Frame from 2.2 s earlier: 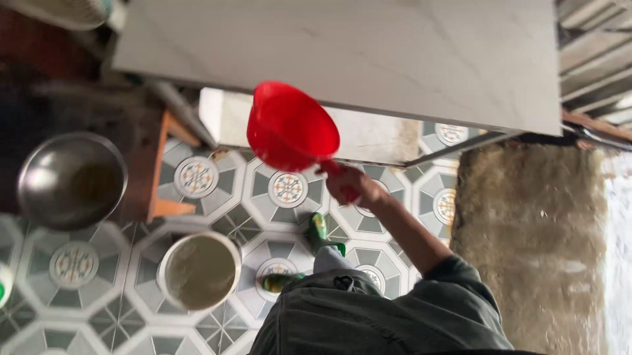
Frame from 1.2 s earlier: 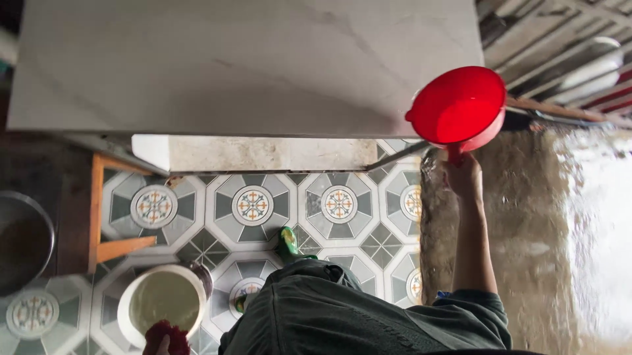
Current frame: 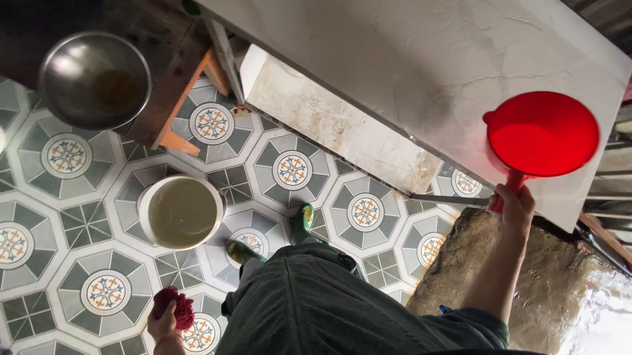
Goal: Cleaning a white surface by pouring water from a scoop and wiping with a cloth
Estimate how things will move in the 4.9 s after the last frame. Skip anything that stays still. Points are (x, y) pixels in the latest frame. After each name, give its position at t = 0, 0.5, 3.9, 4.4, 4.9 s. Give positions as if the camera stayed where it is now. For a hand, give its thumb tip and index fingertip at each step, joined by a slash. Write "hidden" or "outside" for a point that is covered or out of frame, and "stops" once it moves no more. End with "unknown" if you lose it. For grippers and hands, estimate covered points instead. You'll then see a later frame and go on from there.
red plastic water scoop: (541, 136) (251, 178) (300, 48) (324, 50) (437, 78)
dark red cleaning cloth: (174, 307) (142, 342) hidden hidden (173, 259)
left hand: (174, 297)/(161, 298) (142, 330)/(129, 334) unknown
right hand: (496, 190)/(503, 182) (262, 217)/(257, 211) (359, 42)/(342, 45) (390, 51)/(371, 53) (467, 108)/(463, 97)

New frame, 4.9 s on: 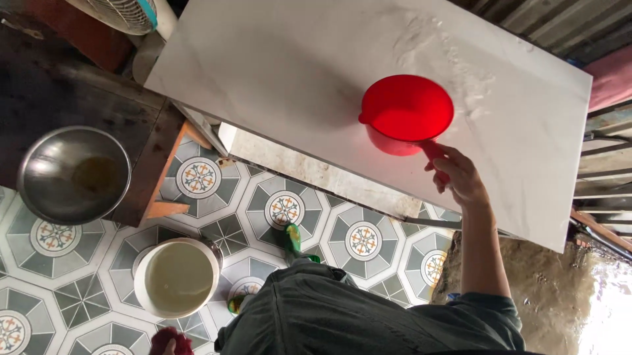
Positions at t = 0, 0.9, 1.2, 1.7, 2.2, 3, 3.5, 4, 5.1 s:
red plastic water scoop: (407, 114) (328, 7) (317, 66) (224, 264) (163, 281) (163, 281) (163, 281) hidden hidden
dark red cleaning cloth: (171, 341) outside outside outside (136, 352) (292, 115) (551, 236) hidden (429, 148)
left hand: (176, 332)/(172, 323) outside outside outside outside/(114, 350) (284, 198)/(277, 180) (303, 138)/(305, 125) (349, 122)/(354, 111) unknown
right hand: (437, 160)/(432, 147) (345, 74)/(339, 44) (347, 124)/(343, 96) (215, 288)/(216, 275) (151, 346)/(138, 319) (288, 138)/(287, 120) (534, 238)/(542, 227) (304, 146)/(319, 125) (428, 132)/(427, 127)

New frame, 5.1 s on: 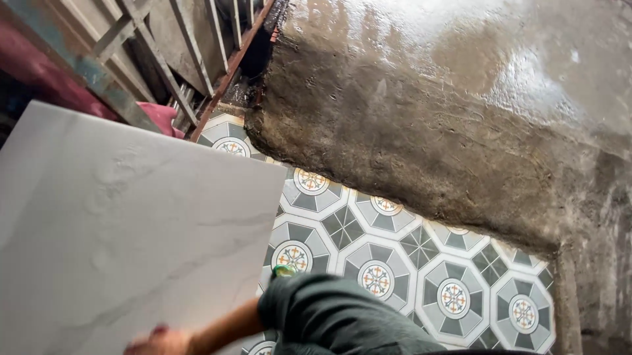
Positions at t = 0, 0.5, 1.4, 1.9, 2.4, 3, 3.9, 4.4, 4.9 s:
dark red cleaning cloth: (161, 331) (175, 158) (33, 214) (56, 270) outside (147, 135) (188, 202) (240, 171) (141, 327)
right hand: (134, 350)/(126, 347) (180, 170)/(164, 156) (59, 222)/(23, 211) (77, 271)/(52, 279) outside (152, 154)/(139, 139) (218, 206)/(188, 193) (247, 190)/(238, 177) (155, 334)/(130, 338)

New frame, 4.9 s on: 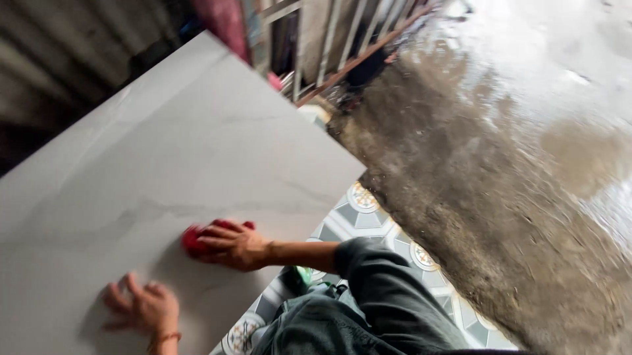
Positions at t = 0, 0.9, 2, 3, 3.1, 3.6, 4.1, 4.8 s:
dark red cleaning cloth: (204, 241) (169, 193) (53, 287) (48, 192) (15, 244) outside (166, 124) outside
left hand: (149, 290)/(131, 278) (154, 296)/(134, 284) (161, 293)/(139, 287) outside outside outside outside outside
right hand: (210, 252)/(194, 244) (188, 202)/(168, 189) (79, 297)/(51, 297) (78, 206)/(52, 202) (53, 251)/(22, 253) (17, 298)/outside (150, 135)/(154, 124) outside

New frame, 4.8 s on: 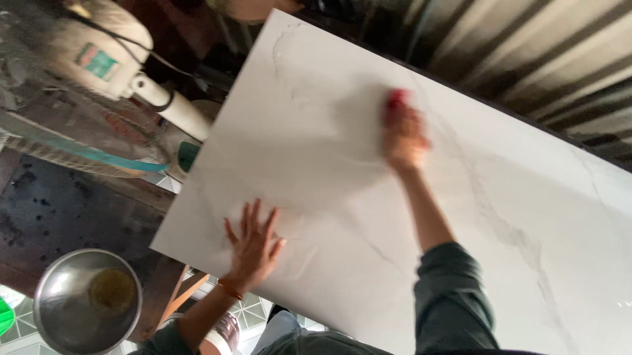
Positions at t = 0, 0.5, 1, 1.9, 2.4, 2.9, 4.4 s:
dark red cleaning cloth: (399, 105) (347, 40) (263, 40) (254, 255) (277, 157) (207, 258) (298, 305)
left hand: (280, 240)/(274, 208) (259, 230)/(245, 196) (257, 229)/(241, 194) outside unknown
right hand: (396, 122)/(397, 103) (331, 54)/(337, 38) (254, 58)/(253, 44) (266, 274)/(248, 269) (271, 174)/(262, 154) (224, 263)/(200, 265) (299, 331)/(293, 316)

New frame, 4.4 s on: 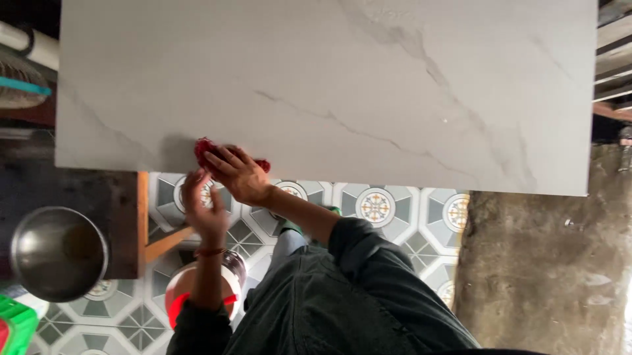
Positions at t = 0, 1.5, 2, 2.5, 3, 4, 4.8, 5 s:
dark red cleaning cloth: (214, 155) (466, 40) (604, 130) outside (580, 82) (594, 162) (452, 254) (424, 209)
left hand: (212, 186)/(209, 176) (211, 120)/(197, 101) (249, 103)/(237, 82) (350, 81)/(339, 52) (352, 82)/(343, 51) (354, 82)/(342, 54) (234, 341)/(219, 341) outside
right hand: (225, 178)/(214, 166) (420, 83)/(451, 38) (594, 119)/(573, 121) (425, 26)/outside (551, 89)/(569, 70) (579, 161)/(592, 149) (457, 241)/(456, 235) (422, 200)/(421, 192)

